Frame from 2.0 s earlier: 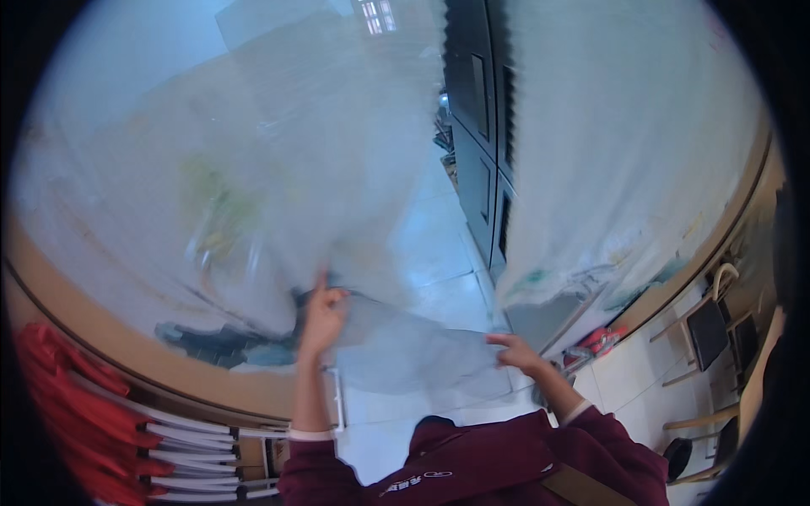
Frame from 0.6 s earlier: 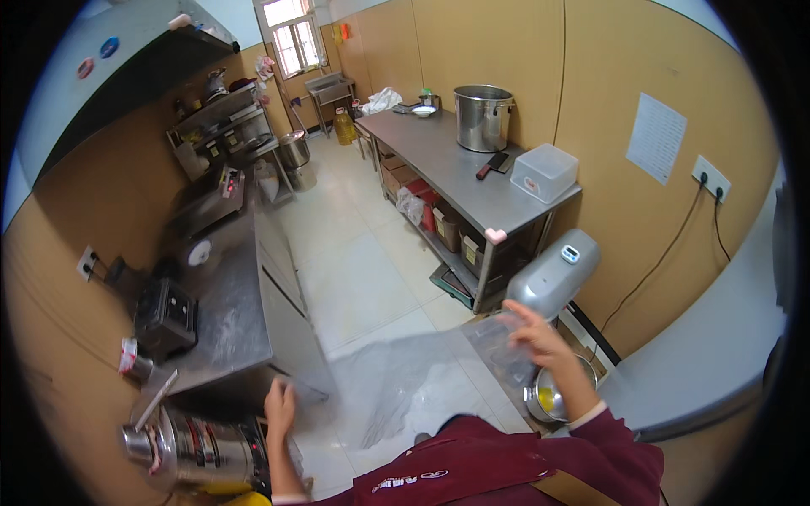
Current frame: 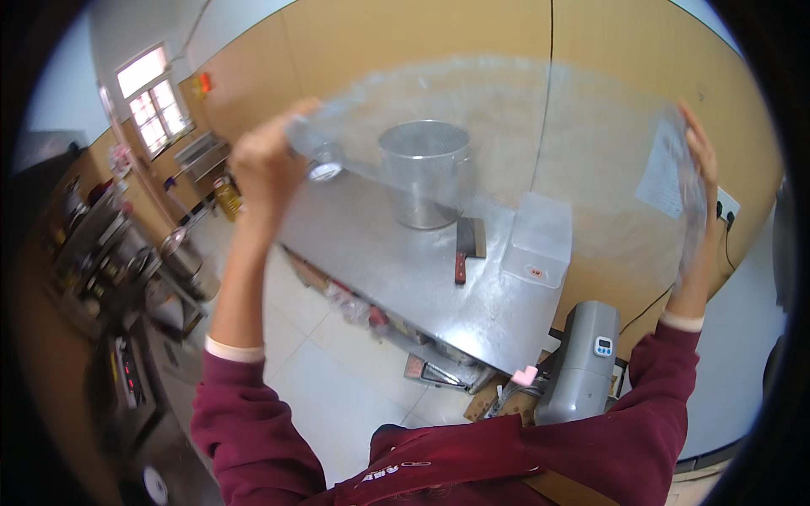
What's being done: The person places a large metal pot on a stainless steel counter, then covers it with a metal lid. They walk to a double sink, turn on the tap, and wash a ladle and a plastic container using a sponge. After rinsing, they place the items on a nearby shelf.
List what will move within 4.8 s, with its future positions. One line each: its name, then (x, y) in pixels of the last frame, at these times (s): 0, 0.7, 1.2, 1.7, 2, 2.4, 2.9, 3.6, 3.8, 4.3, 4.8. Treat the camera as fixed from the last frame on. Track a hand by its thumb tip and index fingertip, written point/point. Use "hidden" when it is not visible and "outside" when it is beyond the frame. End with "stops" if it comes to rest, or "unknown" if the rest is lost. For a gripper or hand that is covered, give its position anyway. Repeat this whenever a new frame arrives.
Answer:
translucent gray mesh sheet: (500, 158) (400, 126) (432, 154) (435, 169) (433, 171) (432, 165) (435, 171) (431, 128) (424, 119) (419, 144) (421, 143)
left hand: (292, 133)/(311, 114) (330, 115)/(335, 115) (387, 148)/(395, 132) (413, 135)/(418, 140) (408, 128)/(410, 138) (418, 130)/(433, 127) (417, 127)/(421, 142) (402, 119)/(409, 124) (379, 95)/(394, 102) (363, 135)/(372, 128) (292, 207)/(292, 179)
right hand: (695, 133)/(681, 107) (514, 111)/(521, 104) (490, 156)/(505, 152) (467, 135)/(471, 139) (483, 142)/(481, 153) (463, 128)/(465, 126) (471, 128)/(469, 143) (479, 138)/(478, 130) (483, 148)/(476, 139) (459, 130)/(465, 127) (357, 137)/(360, 127)

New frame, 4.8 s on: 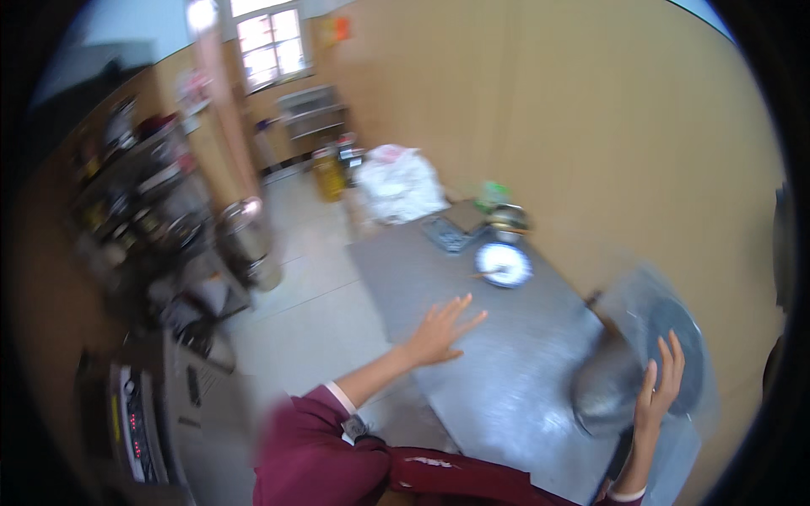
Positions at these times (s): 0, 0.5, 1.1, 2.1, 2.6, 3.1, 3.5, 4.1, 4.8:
round steel pot lid: hidden (154, 216) (181, 234) (148, 382) outside outside (700, 372) (675, 367) (676, 368)
left hand: (458, 352)/(481, 312) (250, 365)/(238, 346) (216, 324)/(211, 331) (438, 442)/(455, 463) (639, 391)/(689, 373) (640, 390)/(658, 389) (633, 397)/(643, 393) (602, 422)/(619, 417) (592, 465)/(608, 468)
right hand: (647, 362)/(656, 342) (274, 265)/(272, 264) (188, 241)/(188, 239) (155, 379)/(153, 383) outside outside (687, 377)/(690, 372) (660, 364)/(663, 358) (666, 375)/(675, 372)

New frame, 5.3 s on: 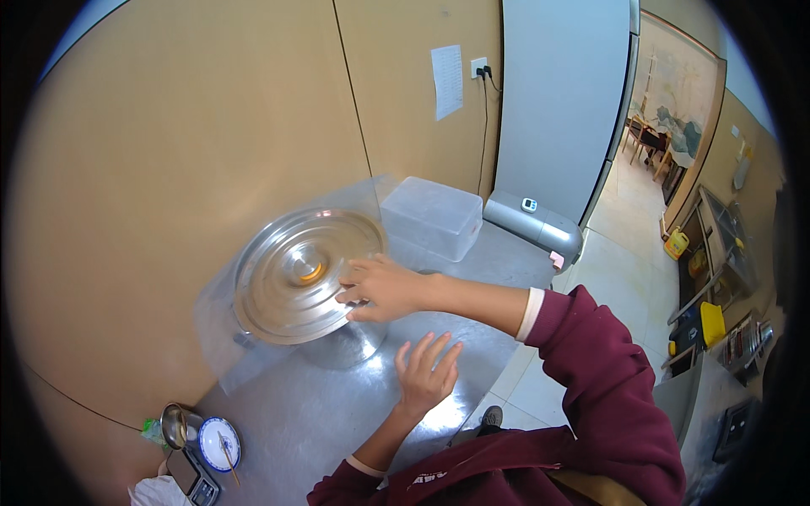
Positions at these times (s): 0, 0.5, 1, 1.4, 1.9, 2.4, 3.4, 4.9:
left hand: (451, 362)/(455, 347) (437, 370)/(441, 354) (433, 370)/(437, 355) (432, 372)/(437, 356) (441, 375)/(446, 359) (388, 369)/(373, 361) (277, 334)/(281, 328) (322, 330)/(314, 319)
right hand: (356, 320)/(345, 302) (377, 347)/(362, 334) (373, 345)/(358, 333) (359, 339)/(343, 324) (386, 357)/(363, 318) (571, 354)/(566, 349) (592, 356)/(586, 355) (359, 333)/(346, 308)

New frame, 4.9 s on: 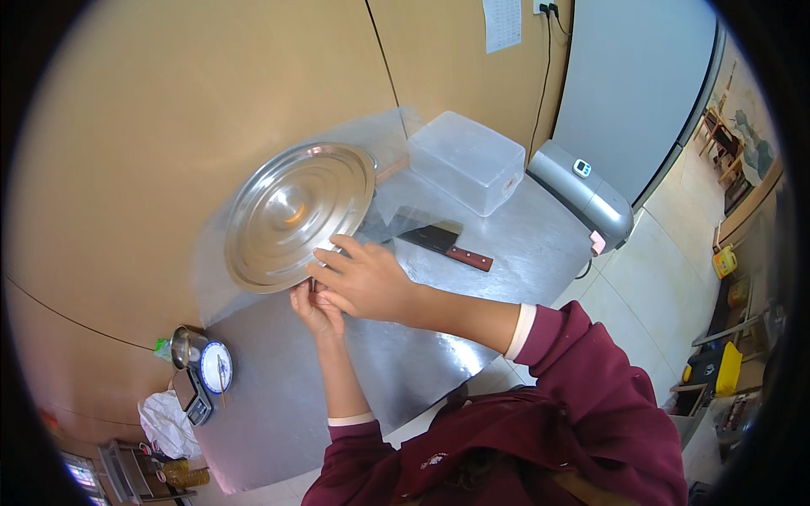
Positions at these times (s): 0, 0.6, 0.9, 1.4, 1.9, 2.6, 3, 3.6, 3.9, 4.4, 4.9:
round steel pot lid: (300, 216) (310, 226) (305, 224) (301, 218) (299, 213) (299, 210) (299, 212) (289, 207) (284, 214) (310, 207) (328, 236)
left hand: (303, 279)/(298, 265) (292, 280)/(290, 270) (301, 282)/(298, 273) (311, 285)/(308, 276) (304, 281)/(305, 272) (299, 276)/(301, 270) (418, 302)/(415, 297) (256, 244)/(219, 237) (207, 253)/(197, 251) (236, 238)/(235, 230) (239, 246)/(232, 229)
right hand: (327, 294)/(314, 267) (342, 289)/(327, 281) (336, 282)/(331, 278) (333, 283)/(325, 274) (331, 282)/(316, 267) (330, 281)/(312, 255) (543, 319)/(545, 300) (633, 314)/(634, 306) (532, 260)/(526, 246) (358, 234)/(347, 230) (366, 295)/(350, 289)

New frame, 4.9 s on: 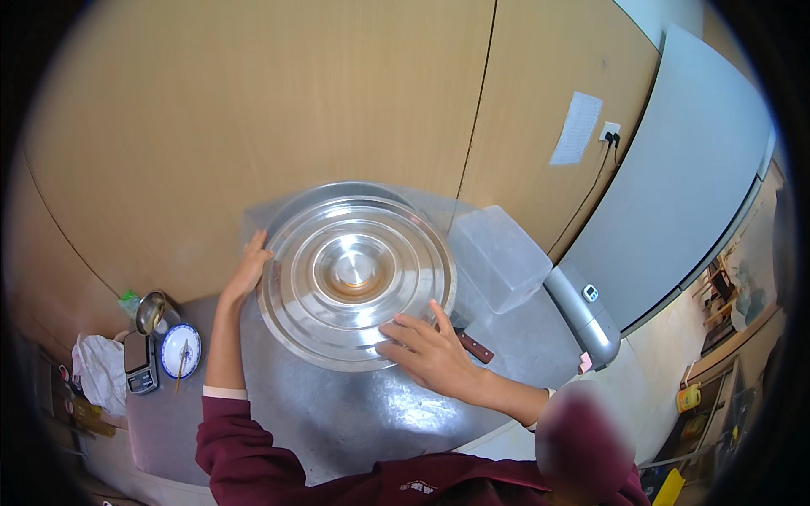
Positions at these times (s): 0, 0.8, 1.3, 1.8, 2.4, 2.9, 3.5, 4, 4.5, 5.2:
round steel pot lid: (356, 281) (306, 278) (293, 263) (290, 257) (283, 254) (281, 253) hidden hidden hidden hidden
left hand: (268, 252)/(263, 230) (241, 243)/(244, 230) (230, 245)/(234, 226) (227, 246)/(222, 229) (221, 243)/(216, 229) (216, 241)/(204, 232) (504, 296)/(513, 243) outside (713, 433)/(719, 436) (714, 365)/(717, 365)
right hand: (397, 358)/(385, 347) (326, 346)/(308, 331) (403, 259)/(416, 232) (413, 273)/(425, 243) (422, 274)/(436, 246) (435, 272)/(446, 246) (560, 427)/(558, 424) (616, 442)/(613, 440) (678, 415)/(677, 414) (716, 441)/(714, 450)

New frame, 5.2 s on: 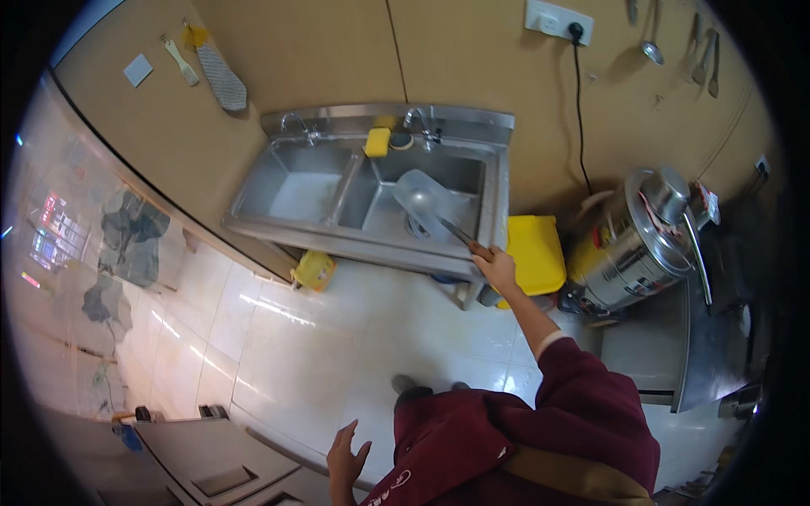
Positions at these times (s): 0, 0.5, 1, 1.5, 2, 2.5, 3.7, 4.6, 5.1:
steel ladle with wooden handle: (451, 226) (370, 156) (215, 147) (255, 130) (256, 132) (261, 144) (265, 136) (268, 138) (270, 130)
blue-gray scouring cloth: hidden (335, 212) (335, 212) (350, 208) (302, 170) (318, 198) (342, 210) (334, 172) (436, 221)
left hand: (369, 445)/(354, 424) (358, 185)/(351, 153) (214, 143)/(220, 158) (251, 159)/(255, 171) (249, 142)/(250, 155) (243, 134)/(243, 142) (254, 146)/(254, 160) (253, 141)/(249, 153) (258, 143)/(259, 147)
right hand: (475, 256)/(487, 242) (312, 101)/(318, 77) (310, 194)/(322, 194) (338, 209)/(343, 201) (297, 171)/(302, 175) (327, 187)/(319, 198) (335, 209)/(343, 208) (341, 162)/(340, 170) (426, 204)/(428, 209)

